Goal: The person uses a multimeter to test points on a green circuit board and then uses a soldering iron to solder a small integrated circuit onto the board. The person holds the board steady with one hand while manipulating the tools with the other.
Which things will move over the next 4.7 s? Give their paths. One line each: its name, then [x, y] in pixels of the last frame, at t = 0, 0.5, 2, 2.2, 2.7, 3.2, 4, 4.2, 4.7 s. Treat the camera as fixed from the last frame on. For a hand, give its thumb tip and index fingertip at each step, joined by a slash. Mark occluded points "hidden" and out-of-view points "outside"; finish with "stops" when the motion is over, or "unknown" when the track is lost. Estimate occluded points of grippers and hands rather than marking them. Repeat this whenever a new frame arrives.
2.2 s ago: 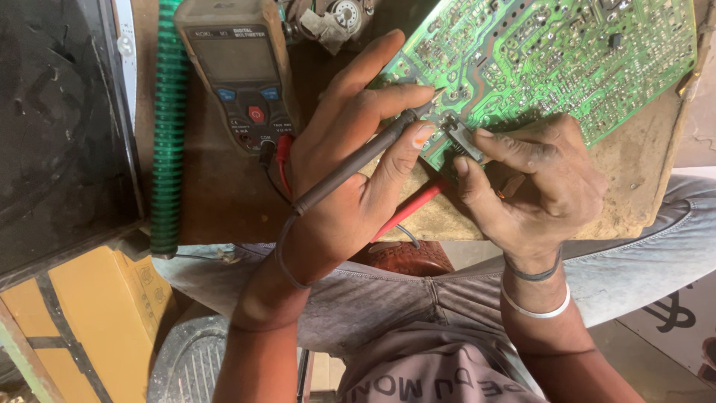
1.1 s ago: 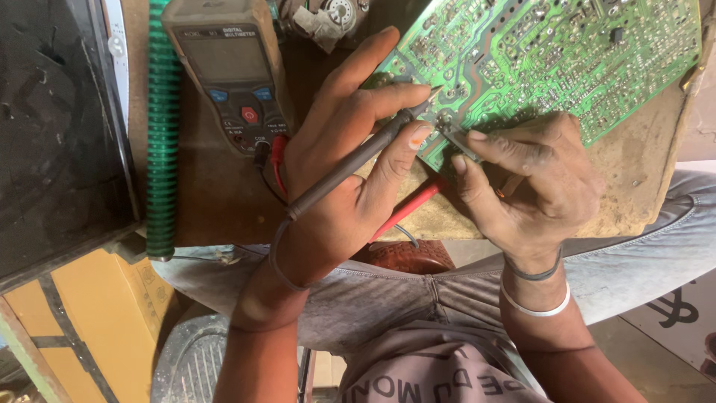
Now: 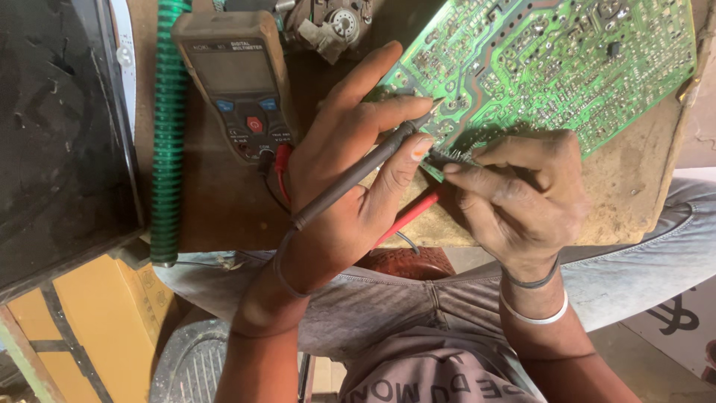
small multi-pin integrated circuit: [453, 158] [470, 158] [467, 140] stops
right hand: [452, 176]/[456, 164] [470, 154]/[489, 143] [462, 150]/[490, 130] [463, 149]/[491, 133] [461, 154]/[488, 132] [457, 159]/[487, 132] [451, 165]/[484, 136] [451, 165]/[481, 136] [453, 160]/[486, 133]

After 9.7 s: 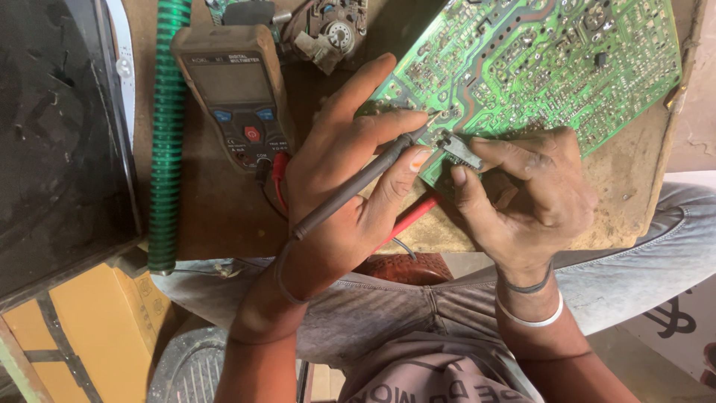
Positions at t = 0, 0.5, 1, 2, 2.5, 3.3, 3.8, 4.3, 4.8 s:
small multi-pin integrated circuit: [461, 151] [461, 151] [460, 149] [457, 150] [458, 152] [486, 143] [484, 165] [483, 191] [484, 197]
black multimeter probe: [352, 185] [352, 184] [354, 184] [354, 184] [354, 184] [353, 190] [371, 210] [394, 230] [408, 247]
left hand: [426, 156]/[416, 121] [427, 154]/[417, 119] [427, 156]/[417, 121] [424, 157]/[416, 122] [424, 156]/[416, 121] [429, 158]/[421, 126] [429, 159]/[439, 133] [460, 191]/[455, 167] [468, 197]/[459, 178]
right hand: [457, 161]/[485, 143] [455, 159]/[483, 140] [453, 160]/[483, 139] [450, 162]/[479, 141] [452, 163]/[481, 142] [469, 159]/[509, 135] [467, 186]/[509, 152] [467, 225]/[501, 181] [476, 208]/[503, 171]

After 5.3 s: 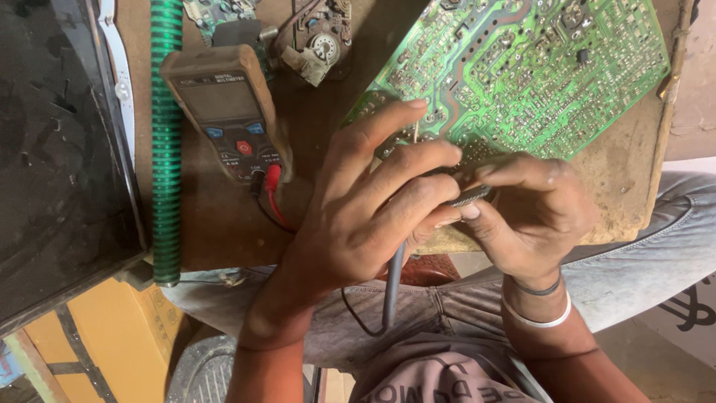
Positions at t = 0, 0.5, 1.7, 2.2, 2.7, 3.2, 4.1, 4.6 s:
small multi-pin integrated circuit: [470, 196] [468, 202] [470, 203] [474, 198] [468, 211] stops
black multimeter probe: [396, 263] [396, 286] [388, 284] [386, 284] [396, 285] [387, 293] [390, 286] [391, 294]
left hand: [464, 211]/[446, 187] [470, 217]/[456, 186] [438, 197]/[439, 184] [440, 196]/[436, 185] [467, 228]/[470, 165] [452, 234]/[446, 201] [460, 223]/[453, 194] [453, 238]/[437, 209]
right hand: [468, 199]/[493, 170] [466, 198]/[483, 182] [468, 213]/[487, 181] [465, 219]/[494, 174] [467, 224]/[481, 186] [474, 214]/[488, 193] [471, 215]/[500, 200] [479, 214]/[508, 192]

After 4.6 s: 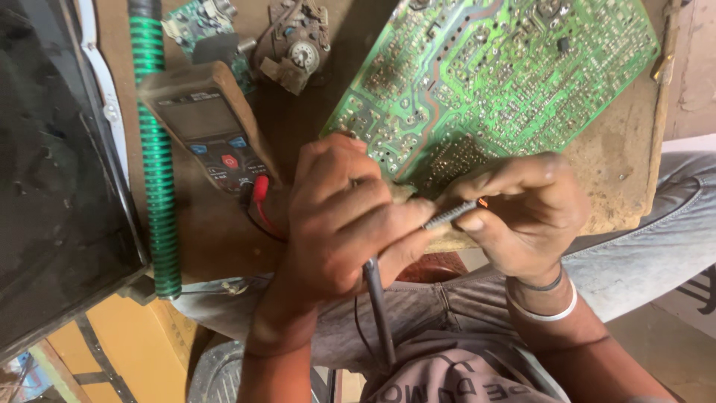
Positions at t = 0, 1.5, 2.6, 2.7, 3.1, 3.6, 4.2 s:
small multi-pin integrated circuit: [450, 215] [474, 226] [469, 228] [469, 222] [470, 200] [471, 199] [470, 217]
black multimeter probe: [377, 302] [383, 325] [380, 328] [381, 320] [381, 309] [395, 300] [400, 308]
left hand: [437, 241]/[417, 213] [444, 257]/[457, 240] [443, 251]/[444, 241] [434, 246]/[435, 232] [423, 202]/[423, 198] [419, 212]/[442, 197] [422, 238]/[441, 215]
right hand: [464, 214]/[493, 188] [503, 217]/[483, 212] [494, 224]/[482, 206] [494, 220]/[480, 203] [502, 209]/[487, 194] [507, 204]/[487, 195] [502, 215]/[488, 209]

